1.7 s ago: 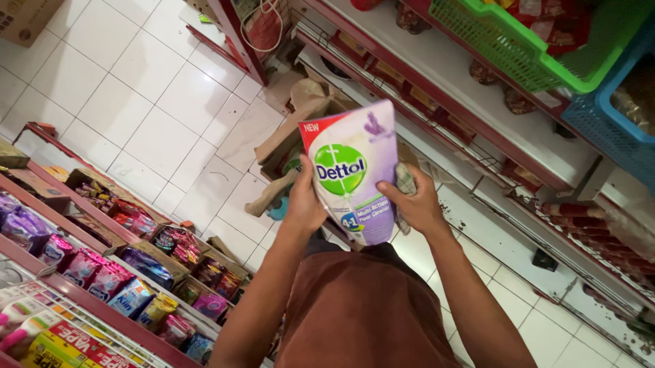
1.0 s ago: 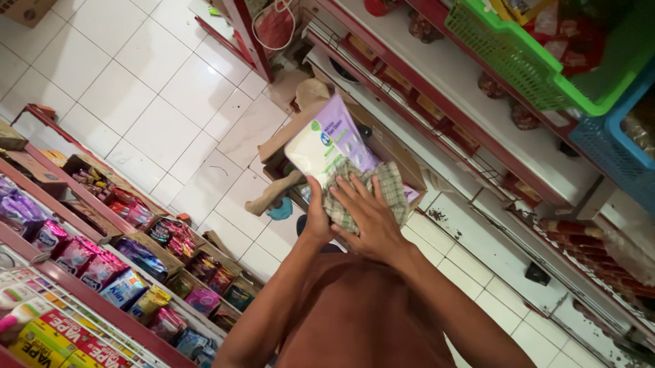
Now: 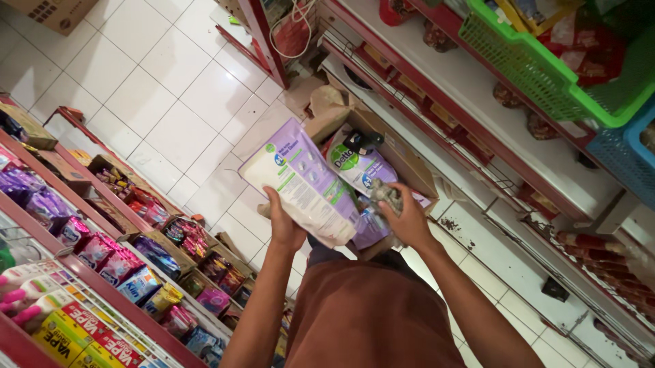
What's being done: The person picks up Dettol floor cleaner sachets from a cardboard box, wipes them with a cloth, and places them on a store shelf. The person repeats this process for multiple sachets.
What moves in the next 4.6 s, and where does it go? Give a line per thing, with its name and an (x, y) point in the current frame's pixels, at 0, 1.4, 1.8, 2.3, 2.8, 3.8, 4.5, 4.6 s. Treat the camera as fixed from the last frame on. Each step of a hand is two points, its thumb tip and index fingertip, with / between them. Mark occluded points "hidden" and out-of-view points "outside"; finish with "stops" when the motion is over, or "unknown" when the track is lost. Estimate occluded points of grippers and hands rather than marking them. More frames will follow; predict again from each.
purple Dettol floor cleaner pouch: (305, 186) (302, 169) (312, 165) (299, 163) (299, 160) (330, 185) (306, 288) (289, 323)
green checked cloth: (384, 198) (372, 214) stops
black handheld barcode scanner: (362, 141) (353, 157) (382, 179) (385, 227) (389, 242) (350, 207) stops
left hand: (265, 187)/(299, 170) (313, 187)/(291, 173) (307, 179)/(305, 164) (303, 177)/(290, 162) (308, 180)/(292, 163) (338, 216)/(331, 199) (274, 327)/(270, 314) (265, 363)/(261, 354)
right hand: (383, 206)/(391, 188) (380, 168)/(386, 162) (398, 228)/(383, 186) (390, 248)/(381, 228) (391, 263)/(386, 247) (356, 236)/(356, 205) (335, 256)/(328, 268) (318, 291)/(306, 289)

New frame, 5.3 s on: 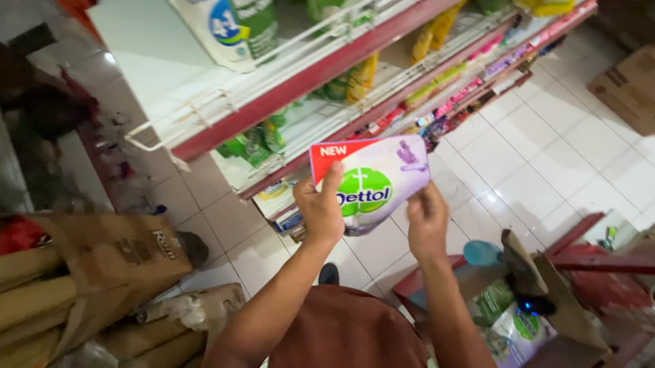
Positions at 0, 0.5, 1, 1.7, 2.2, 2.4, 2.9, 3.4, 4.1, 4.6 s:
purple Dettol floor cleaner pouch: (368, 184) (394, 107) (347, 40) outside outside outside outside (284, 3) hidden hidden
left hand: (336, 165)/(345, 173) (365, 137)/(328, 90) (357, 162)/(309, 120) (311, 109)/(241, 51) (280, 78)/(216, 28) (273, 76)/(214, 23) (266, 81)/(239, 65) (287, 85)/(248, 53) (495, 198)/(499, 197) (474, 332)/(491, 331)
right hand: (403, 200)/(409, 178) (388, 200)/(394, 149) (369, 140)/(376, 85) (319, 109)/(319, 43) (294, 77)/(333, 31) (285, 76)/(323, 27) (295, 66)/(321, 47) (296, 64)/(313, 41) (500, 193)/(485, 197) (472, 347)/(475, 351)

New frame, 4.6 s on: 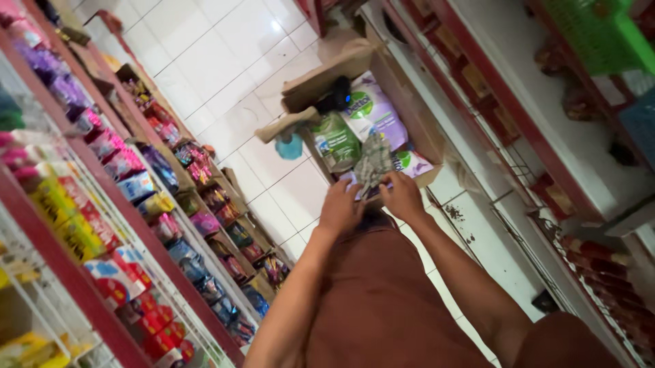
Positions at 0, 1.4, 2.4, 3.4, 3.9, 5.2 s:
purple Dettol floor cleaner pouch: (370, 114) (370, 114) (362, 139) (402, 140) (386, 110) (400, 126)
green checked cloth: (372, 164) (362, 148) (353, 160) (452, 76) (410, 117) (488, 96)
left hand: (364, 201)/(362, 182) (317, 165)/(322, 155) (352, 135)/(351, 121) (398, 134)/(410, 117) (388, 92)/(396, 95) (393, 81)/(405, 85)
right hand: (381, 185)/(385, 180) (363, 133)/(374, 135) (367, 154)/(369, 151) (418, 87)/(434, 48) (391, 144)/(410, 108) (455, 83)/(459, 84)

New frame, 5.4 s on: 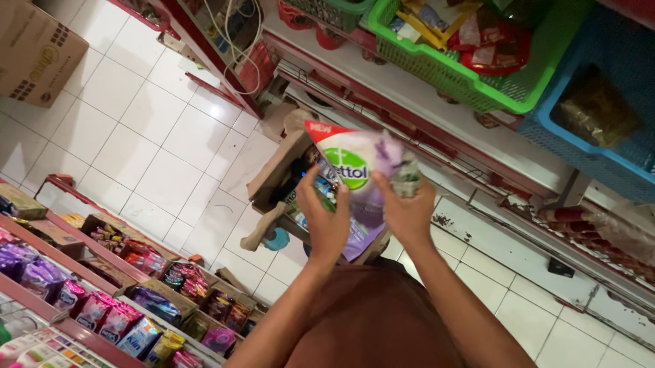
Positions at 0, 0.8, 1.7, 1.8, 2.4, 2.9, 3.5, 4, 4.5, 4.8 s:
purple Dettol floor cleaner pouch: (358, 179) (334, 158) (322, 167) (320, 170) (314, 176) (293, 193) (252, 218) (245, 210) (271, 192) (309, 181)
green checked cloth: (405, 176) (345, 176) (388, 171) (384, 166) (378, 193) (360, 222) (335, 219) stops
black handheld barcode scanner: (295, 173) (295, 173) (295, 173) (295, 173) (295, 173) (295, 173) (295, 173) (297, 175) (333, 205) (350, 198)
left hand: (344, 188)/(317, 168) (310, 199)/(307, 160) (266, 184)/(298, 159) (264, 180)/(301, 156) (256, 168)/(289, 154) (297, 211)/(291, 199) (249, 226)/(239, 221) (229, 215)/(220, 206) (243, 198)/(251, 189) (284, 184)/(293, 174)
right hand: (374, 177)/(383, 177) (327, 201)/(322, 166) (391, 180)/(387, 172) (391, 180)/(390, 164) (361, 207)/(367, 182) (351, 207)/(356, 198) (303, 200)/(306, 203) (294, 177)/(305, 181) (358, 195)/(343, 191) (352, 196)/(349, 192)

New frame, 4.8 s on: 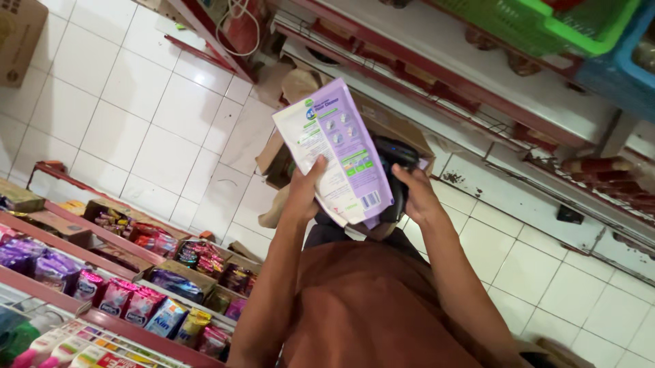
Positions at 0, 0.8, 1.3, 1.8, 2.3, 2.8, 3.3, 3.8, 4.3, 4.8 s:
purple Dettol floor cleaner pouch: (336, 153) (380, 154) (380, 148) (345, 125) (323, 141) (317, 176) (384, 161) (351, 215) outside outside
black handheld barcode scanner: (396, 169) (435, 161) (438, 156) (437, 187) (421, 176) (372, 164) hidden hidden hidden hidden
left hand: (323, 160)/(328, 148) (390, 181)/(361, 144) (392, 189)/(357, 138) (378, 179)/(323, 134) (359, 192)/(301, 154) (346, 216)/(291, 175) (390, 219)/(388, 185) (352, 251)/(343, 235) outside outside
right hand: (396, 166)/(388, 162) (415, 172)/(419, 152) (421, 170)/(426, 150) (424, 199)/(426, 194) (410, 186)/(408, 181) (370, 176)/(380, 158) (387, 182)/(384, 162) (377, 188)/(354, 188) (301, 322)/(325, 324) outside

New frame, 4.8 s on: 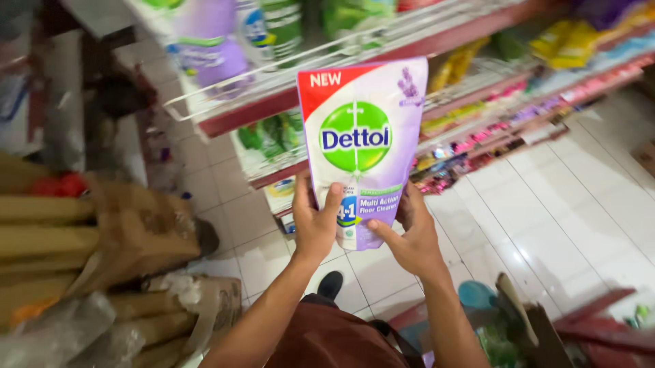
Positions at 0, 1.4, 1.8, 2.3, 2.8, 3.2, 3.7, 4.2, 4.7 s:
purple Dettol floor cleaner pouch: (361, 151) outside outside outside outside outside outside (219, 18) hidden
left hand: (336, 188)/(324, 172) (191, 38)/(159, 10) (171, 17)/outside (196, 41)/outside (192, 40)/(157, 19) (195, 42)/(159, 21) (198, 44)/outside (404, 179)/(407, 176) (407, 326)/(422, 325)
right hand: (369, 223)/(392, 175) (227, 46)/outside (210, 42)/outside (208, 36)/outside (222, 36)/(237, 15) (213, 34)/(226, 3) (219, 30)/outside (444, 186)/(434, 184) (400, 353)/(402, 356)

